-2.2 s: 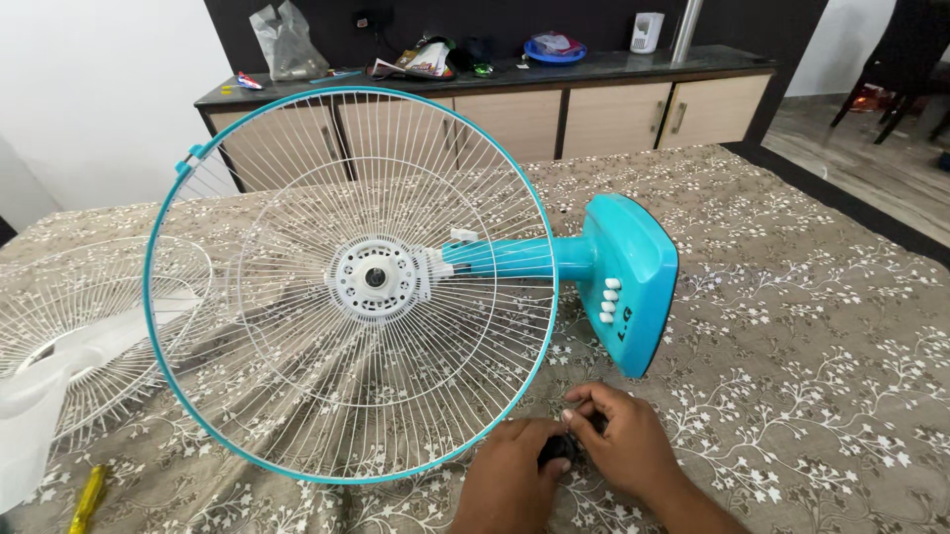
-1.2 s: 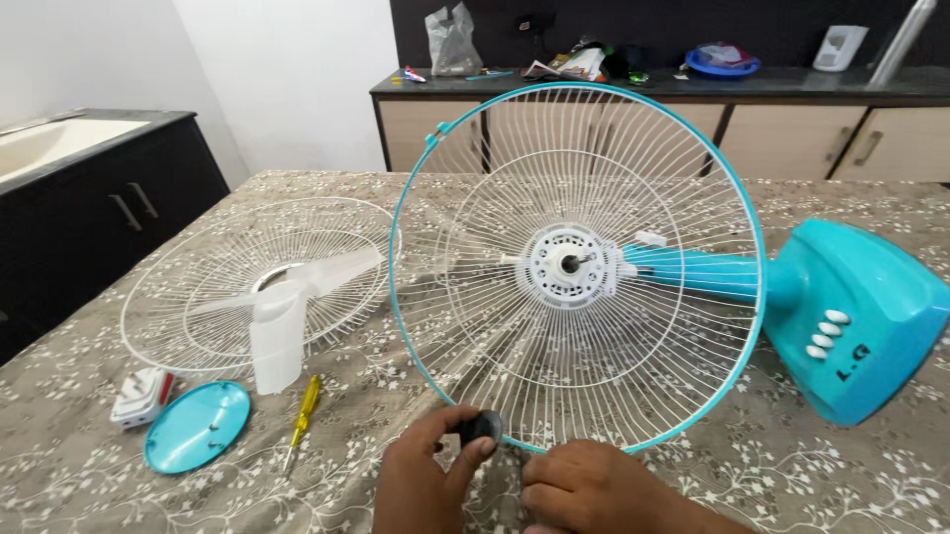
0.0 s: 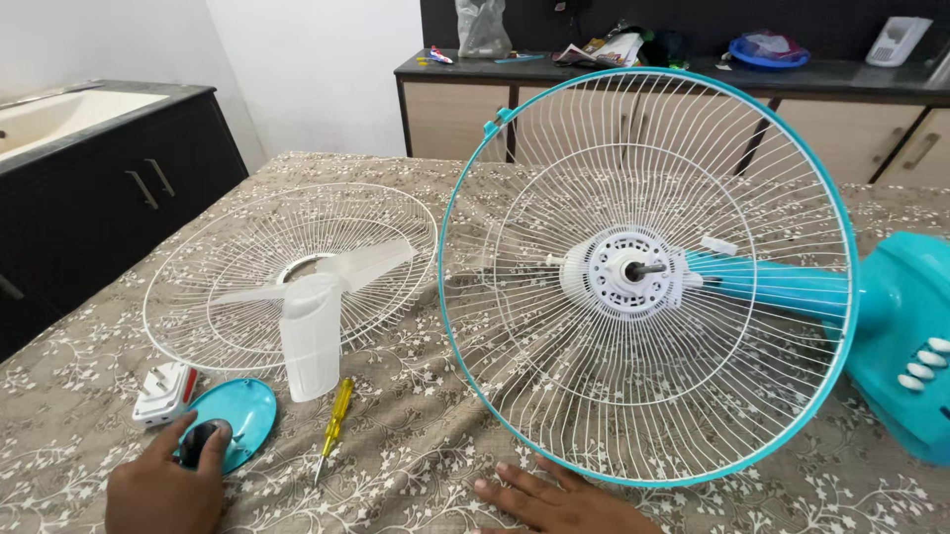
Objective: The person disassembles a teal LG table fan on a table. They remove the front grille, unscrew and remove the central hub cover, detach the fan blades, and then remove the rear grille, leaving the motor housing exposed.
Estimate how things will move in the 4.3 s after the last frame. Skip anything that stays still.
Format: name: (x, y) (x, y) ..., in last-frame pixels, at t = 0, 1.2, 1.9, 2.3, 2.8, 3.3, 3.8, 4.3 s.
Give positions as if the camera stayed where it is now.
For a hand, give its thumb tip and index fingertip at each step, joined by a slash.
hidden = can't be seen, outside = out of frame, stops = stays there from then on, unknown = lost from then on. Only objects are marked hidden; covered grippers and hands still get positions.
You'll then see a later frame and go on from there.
black round blade cap: (203, 442) (226, 431) stops
teal-rimmed rear fan grille: (635, 273) (620, 275) (624, 295) (642, 290) stops
left hand: (226, 437)/(191, 424) (501, 392)/(492, 370) (476, 416)/(421, 387) (602, 352)/(583, 291) (634, 355)/(614, 272) (635, 359)/(615, 275) (635, 363)/(614, 279) (624, 363)/(617, 287)
right hand: outside/(481, 510) (781, 438)/(809, 424) (828, 439)/(856, 418) (711, 403)/(747, 349) (636, 326)/(683, 231) (645, 319)/(680, 244) (645, 320)/(664, 264) (655, 311)/(662, 259)

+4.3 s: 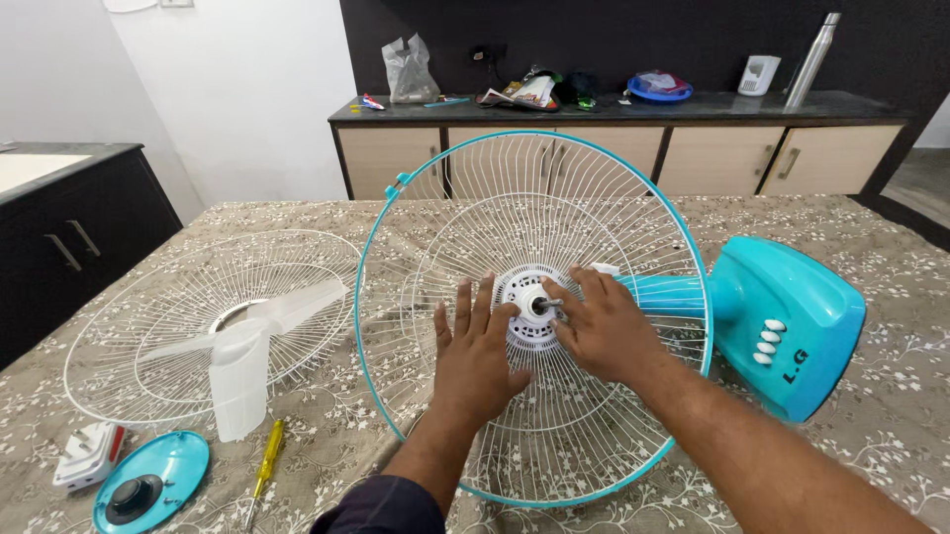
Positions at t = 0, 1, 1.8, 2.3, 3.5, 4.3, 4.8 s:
left hand: (529, 377)/(515, 309) (443, 454)/(430, 367) (443, 452)/(430, 365) (438, 449)/(429, 365) (439, 444)/(429, 366) stops
right hand: (549, 327)/(548, 281) (516, 317)/(548, 296) (539, 335)/(520, 299) (514, 317)/(555, 292) (512, 320)/(543, 289) (515, 322)/(563, 293) (535, 329)/(533, 290)

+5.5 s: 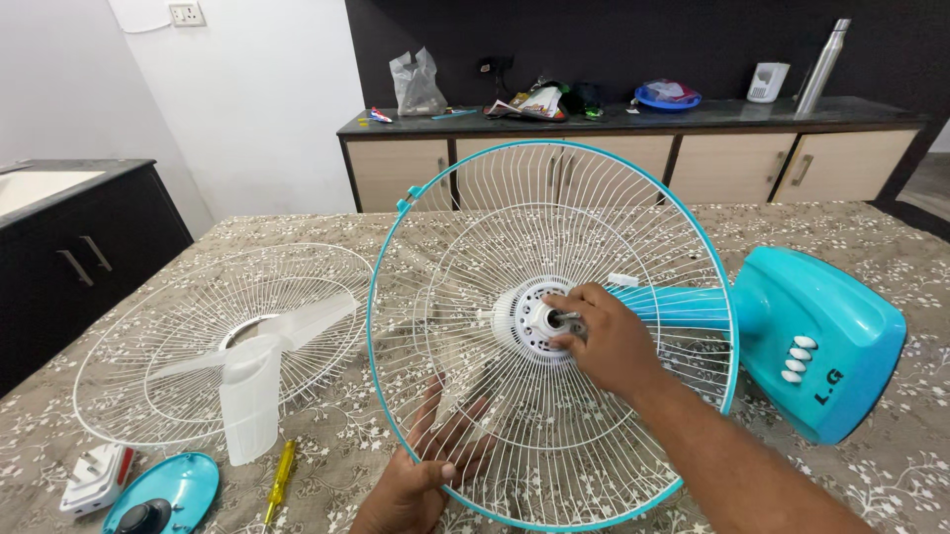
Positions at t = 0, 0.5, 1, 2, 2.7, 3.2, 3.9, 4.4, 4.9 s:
right hand: (552, 346)/(549, 304) (530, 341)/(569, 302) (567, 341)/(551, 302) (569, 334)/(556, 297) (536, 340)/(563, 303) (544, 343)/(543, 303) (526, 333)/(567, 312) (573, 336)/(549, 299) (533, 338)/(564, 307)

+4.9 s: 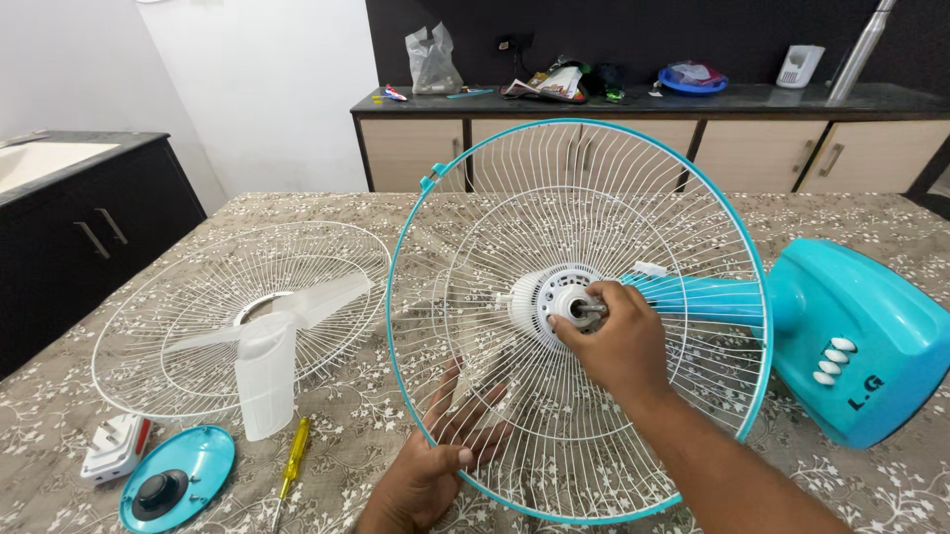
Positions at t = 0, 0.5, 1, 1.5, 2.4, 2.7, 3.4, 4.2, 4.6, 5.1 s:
right hand: (555, 324)/(587, 294) (573, 328)/(594, 280) (569, 334)/(574, 296) (552, 327)/(592, 293) (563, 330)/(580, 292) (603, 322)/(585, 291) (565, 332)/(577, 290) (561, 333)/(583, 288) (603, 322)/(616, 281) (597, 324)/(609, 285)

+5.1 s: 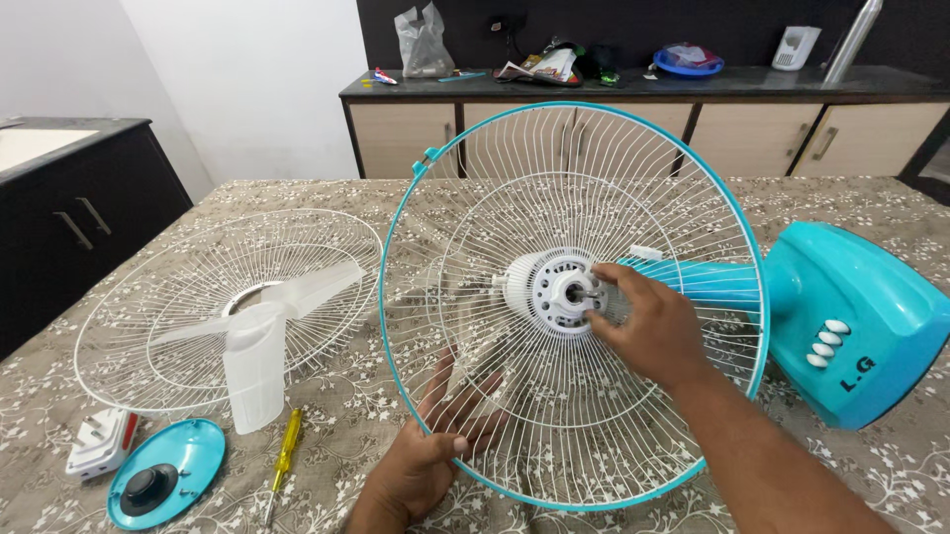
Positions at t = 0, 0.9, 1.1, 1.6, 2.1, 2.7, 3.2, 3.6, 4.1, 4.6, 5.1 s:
teal-rimmed rear fan grille: (572, 297) (575, 300) (572, 298) (572, 297) (574, 302) (577, 306) (581, 312) (580, 314) (576, 312) (594, 331) (584, 306)
white plastic ring lock nut: (574, 294) (574, 297) (572, 294) (572, 294) (574, 302) (582, 323) (634, 334) (804, 388) (873, 403) (866, 437) (859, 469)
teal LG fan body with white motor: (732, 285) (732, 285) (732, 285) (732, 285) (732, 285) (732, 285) (732, 285) (732, 285) (734, 287) (732, 286) (746, 302)
left hand: (462, 439)/(454, 354) (467, 434)/(454, 354) (465, 430)/(454, 353) (467, 428)/(454, 352) (464, 432)/(453, 354) (462, 437)/(452, 356) (461, 437)/(454, 358) (447, 440)/(454, 359) (447, 433)/(444, 356) (410, 418)/(440, 374) (398, 472)/(435, 409)
right hand: (594, 310)/(606, 270) (568, 321)/(575, 278) (589, 312)/(572, 299) (542, 319)/(581, 281) (586, 322)/(563, 300) (584, 349)/(568, 301) (624, 354)/(631, 325) (748, 365)/(805, 382) (827, 374)/(911, 387) (847, 328)/(898, 378) (842, 390)/(886, 425)

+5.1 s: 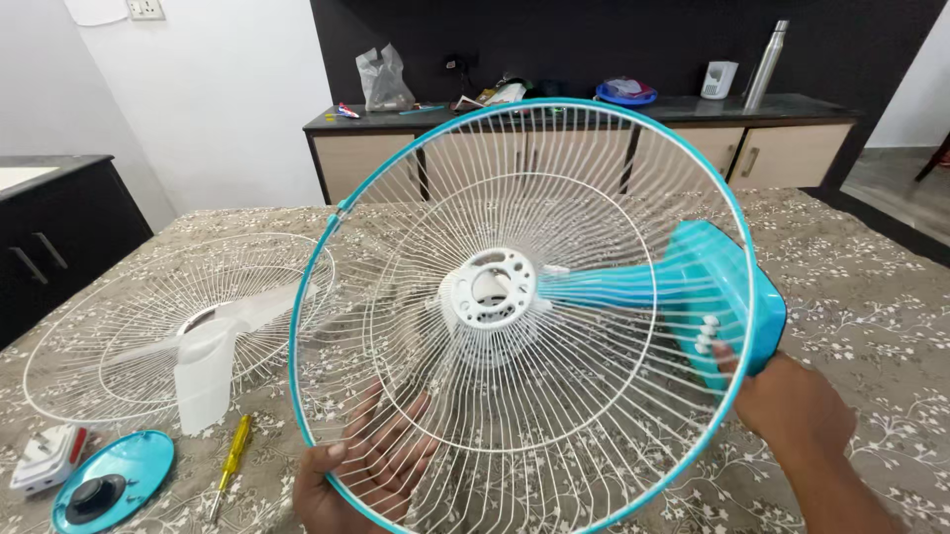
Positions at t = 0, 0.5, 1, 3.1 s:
teal-rimmed rear fan grille: (499, 292) (435, 298) (450, 319) hidden
white plastic ring lock nut: (746, 423) (746, 451) (625, 387) (884, 442)
teal LG fan body with white motor: (635, 285) (638, 287) (638, 287) (654, 295)
left hand: (339, 432)/(379, 389) (312, 468)/(331, 404) (321, 493)/(328, 419) (506, 368)/(512, 376)
right hand: (715, 352)/(758, 381) (708, 408)/(753, 421) (632, 369)/(627, 332) unknown

